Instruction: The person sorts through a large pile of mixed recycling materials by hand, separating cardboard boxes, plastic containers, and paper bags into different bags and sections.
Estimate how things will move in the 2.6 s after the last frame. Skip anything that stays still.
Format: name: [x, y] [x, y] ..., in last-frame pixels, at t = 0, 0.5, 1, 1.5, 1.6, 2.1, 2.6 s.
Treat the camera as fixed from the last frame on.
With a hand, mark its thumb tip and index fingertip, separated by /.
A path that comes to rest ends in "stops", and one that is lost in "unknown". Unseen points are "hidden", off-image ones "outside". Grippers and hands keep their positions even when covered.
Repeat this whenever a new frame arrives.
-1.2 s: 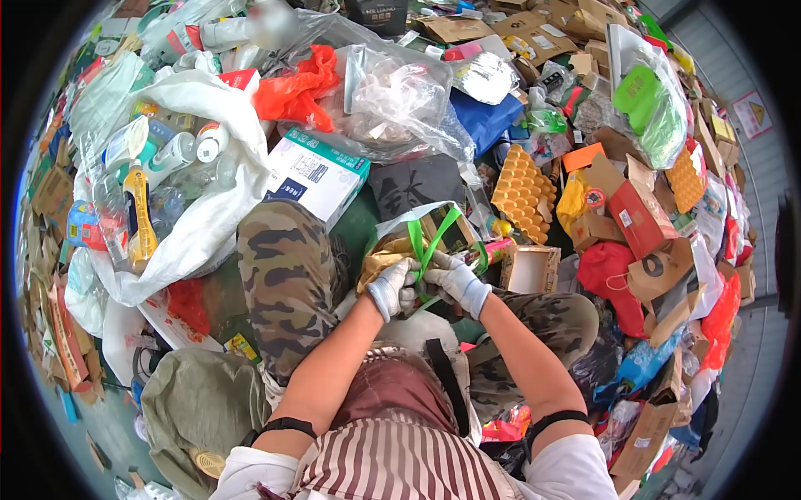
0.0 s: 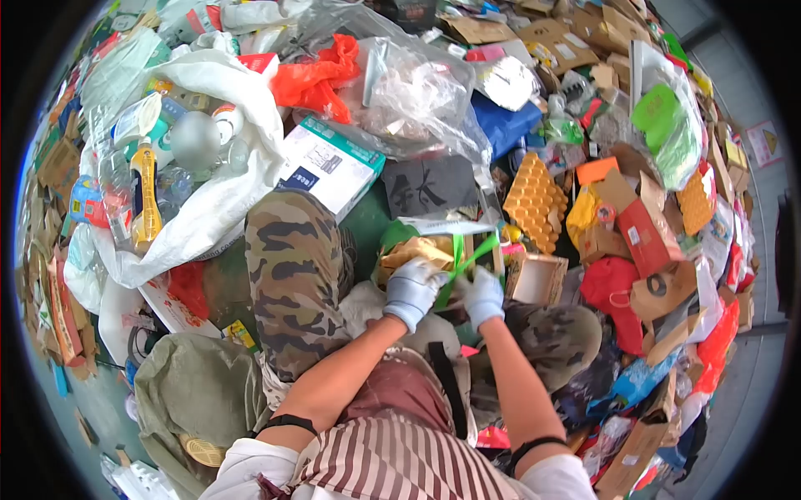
left hand: [438, 276]/[434, 273] [439, 269]/[442, 266] [437, 268]/[440, 261] [434, 262]/[435, 254] [437, 266]/[437, 255] [438, 274]/[424, 238] [438, 268]/[434, 240]
right hand: [457, 276]/[465, 277] [443, 279]/[447, 273] [452, 269]/[446, 256] [450, 274]/[444, 265] [454, 274]/[446, 264] [453, 273]/[440, 253] [457, 270]/[458, 259]

